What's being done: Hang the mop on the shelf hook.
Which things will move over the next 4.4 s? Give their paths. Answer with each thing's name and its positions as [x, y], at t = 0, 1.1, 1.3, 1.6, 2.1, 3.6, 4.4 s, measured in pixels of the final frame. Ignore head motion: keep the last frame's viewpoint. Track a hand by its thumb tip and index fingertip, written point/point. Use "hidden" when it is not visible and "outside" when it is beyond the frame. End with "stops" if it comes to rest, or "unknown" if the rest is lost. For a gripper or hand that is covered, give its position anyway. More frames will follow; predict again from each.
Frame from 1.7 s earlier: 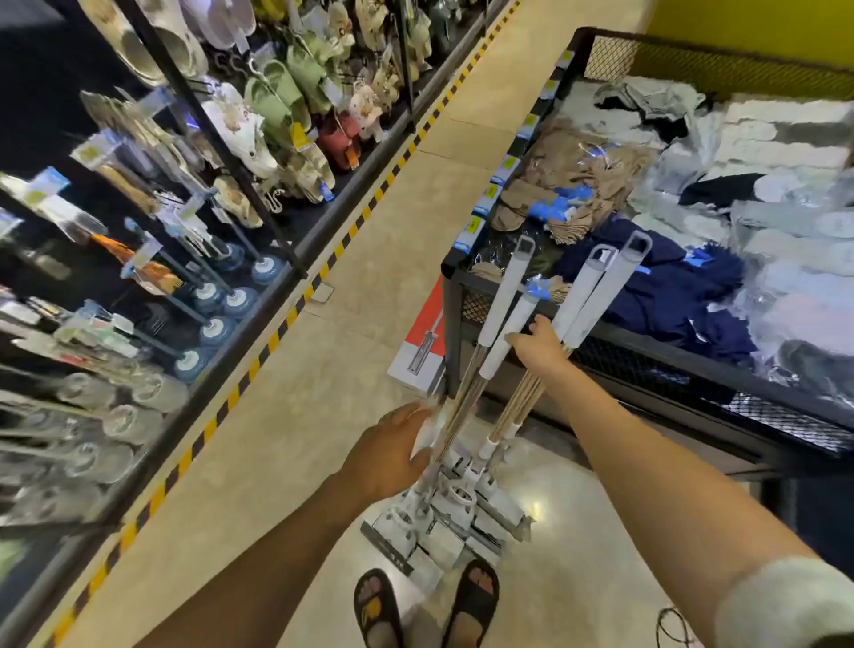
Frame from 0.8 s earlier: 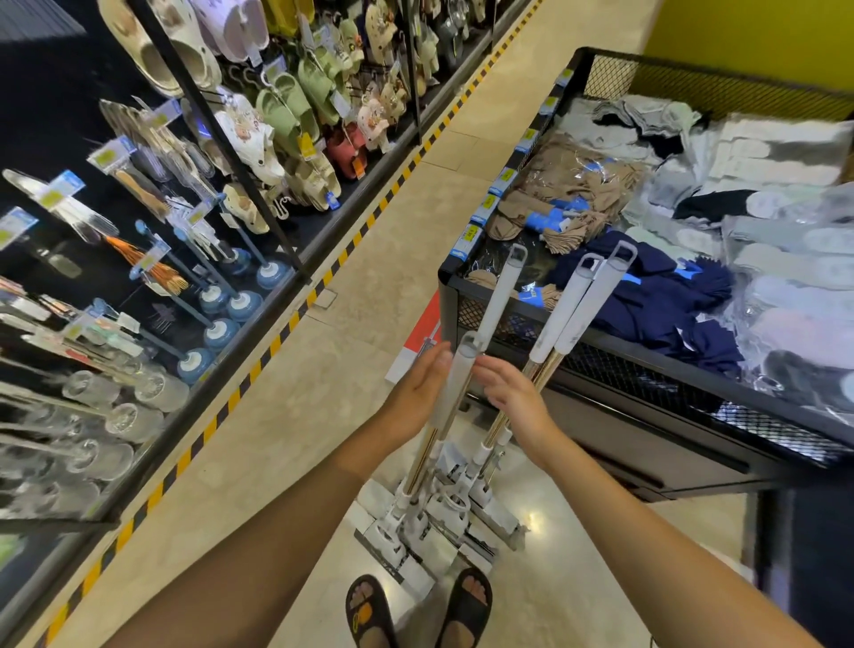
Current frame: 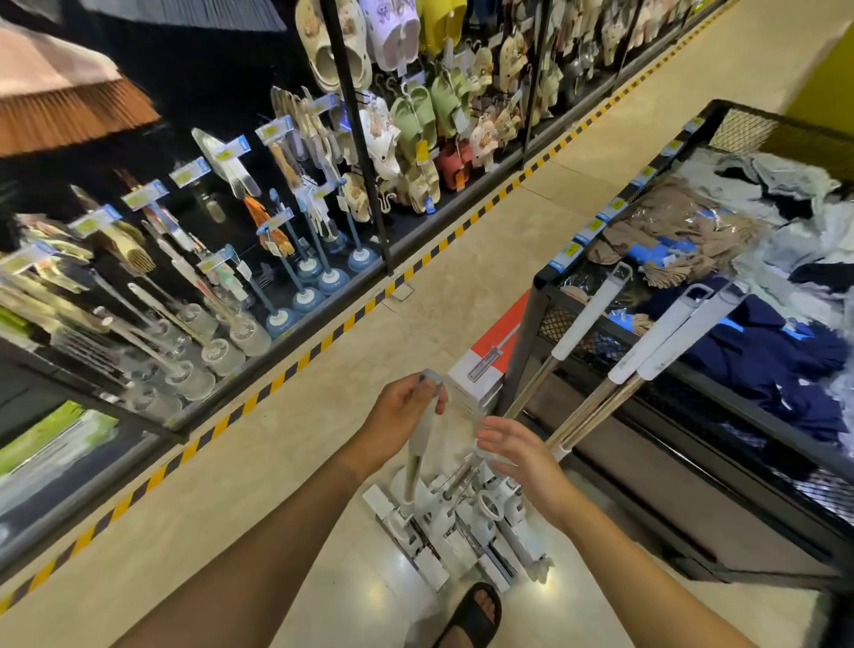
white sponge mop with metal pole: [412, 474] outside outside outside outside outside outside
left hand: [430, 374]/[436, 405] outside outside outside outside unknown
right hand: [487, 442]/[473, 426] outside outside outside outside unknown

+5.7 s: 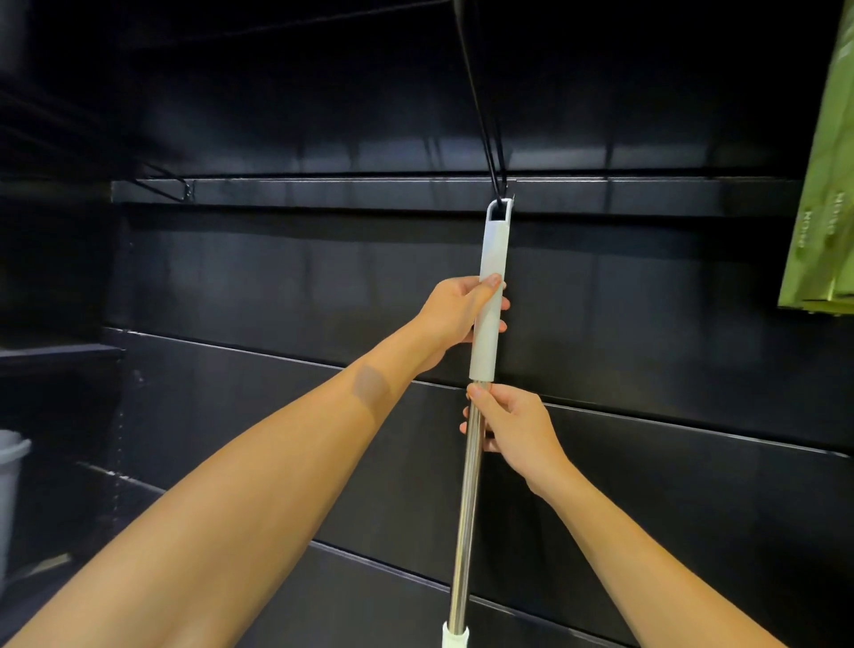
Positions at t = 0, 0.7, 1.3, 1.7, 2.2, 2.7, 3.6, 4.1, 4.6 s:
white sponge mop with metal pole: [464, 548] [466, 550] [448, 572] [462, 612] stops
left hand: [497, 278]/[501, 289] [429, 477]/[432, 450] outside unknown
right hand: [474, 386]/[465, 397] [464, 511]/[478, 477] outside unknown

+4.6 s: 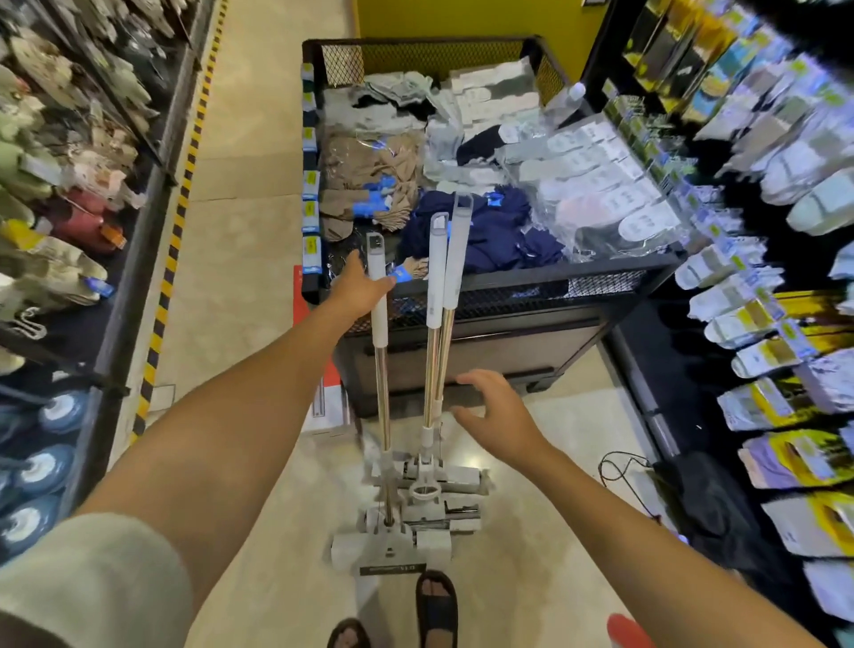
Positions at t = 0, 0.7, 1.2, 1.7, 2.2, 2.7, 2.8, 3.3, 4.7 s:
white sponge mop with metal pole: [384, 408] [377, 445] [373, 490] [334, 545] outside outside outside hidden hidden
left hand: [397, 279]/[356, 254] [347, 293]/[374, 310] [354, 402]/[366, 400] [245, 525]/[265, 514] outside unknown
right hand: [456, 407]/[458, 381] [439, 413]/[434, 398] [382, 443]/[370, 432] [301, 560]/[290, 555] outside unknown

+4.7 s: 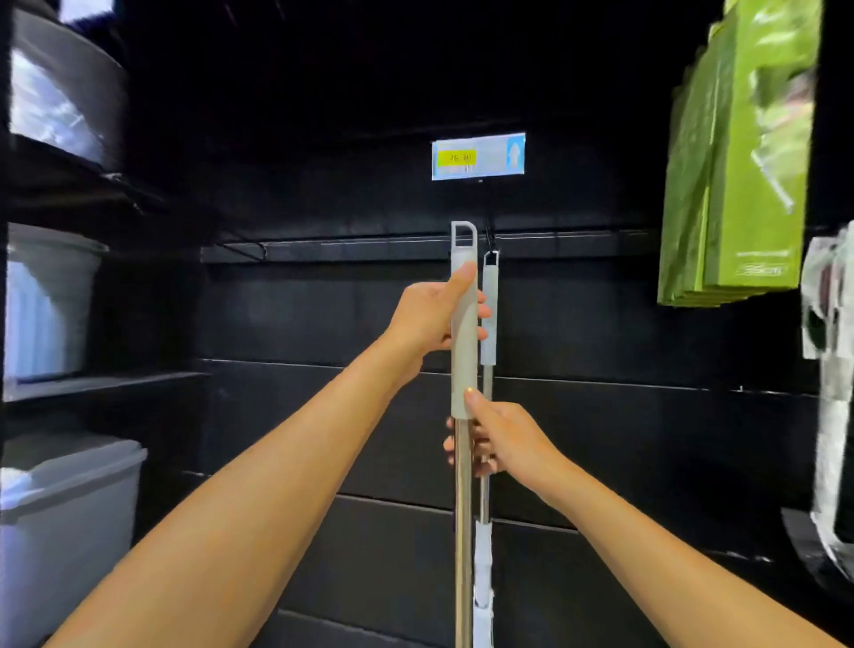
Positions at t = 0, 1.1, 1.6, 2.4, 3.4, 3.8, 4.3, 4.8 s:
white sponge mop with metal pole: [463, 561] [484, 502] [482, 495] [484, 491] [481, 490] [481, 490] hidden hidden
left hand: [472, 261]/[483, 297] [488, 250]/[498, 281] [492, 266]/[499, 293] [478, 343]/[479, 343] outside unknown
right hand: [467, 388]/[449, 424] [485, 344]/[476, 376] [489, 347]/[481, 376] [487, 399]/[484, 401] outside unknown

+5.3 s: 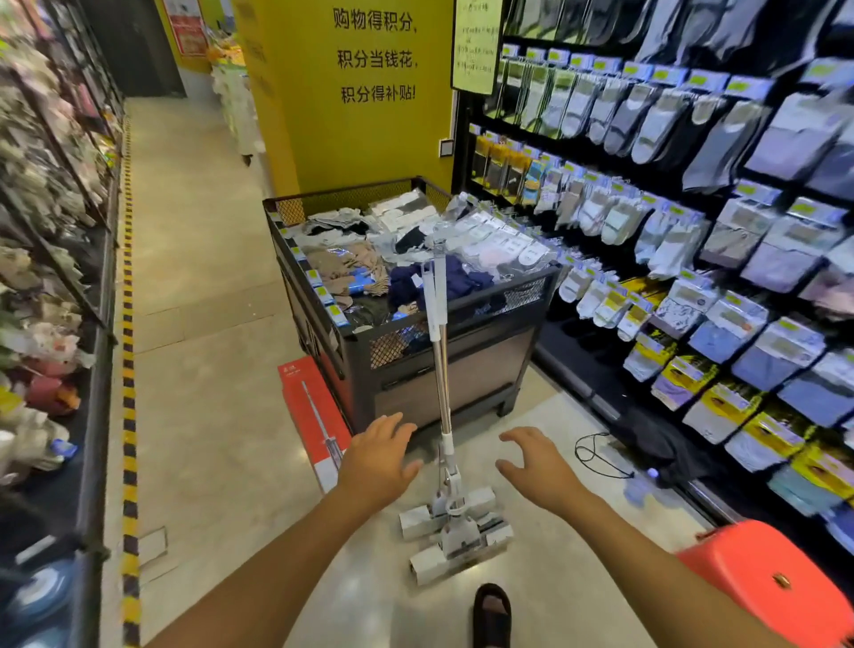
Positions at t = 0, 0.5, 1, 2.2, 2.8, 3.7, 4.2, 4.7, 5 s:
white sponge mop with metal pole: [442, 398] [442, 398] [439, 396] [457, 421] [405, 481] outside hidden hidden hidden
left hand: [419, 459]/[411, 421] [451, 335]/[432, 324] [437, 310]/[422, 301] [458, 321]/[460, 331] [391, 361]/[390, 374] unknown
right hand: [499, 463]/[503, 440] [500, 366]/[497, 355] [510, 359]/[505, 351] [479, 380]/[475, 372] [398, 419]/[392, 436] unknown

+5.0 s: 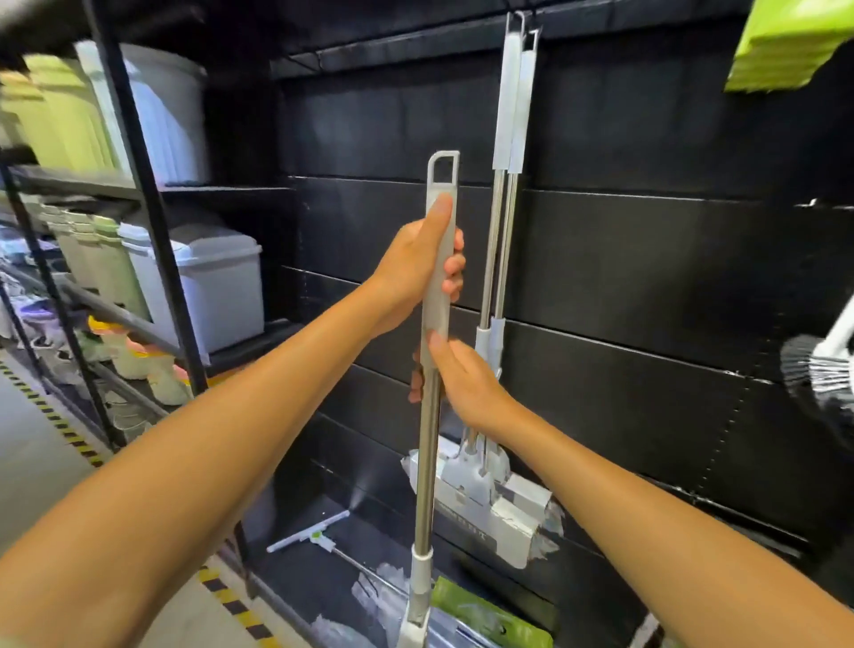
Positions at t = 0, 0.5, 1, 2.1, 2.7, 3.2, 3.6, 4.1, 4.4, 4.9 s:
white sponge mop with metal pole: [427, 481] [414, 296] [426, 241] [458, 244] [475, 251] [471, 279] [485, 289] stops
left hand: [449, 199]/[461, 251] outside/[441, 46] outside/[460, 18] [486, 5]/[493, 62] [507, 32]/[517, 78] [488, 86]/[507, 120] [456, 239]/[470, 268] [447, 401]/[442, 420] [461, 497]/[465, 486] outside
right hand: [428, 331]/[415, 367] [421, 139]/[411, 180] [429, 108]/[420, 152] [465, 129]/[456, 165] [487, 137]/[476, 170] [489, 167]/[479, 185] [488, 273]/[481, 281] [483, 411]/[478, 413] [507, 531]/[513, 524] outside

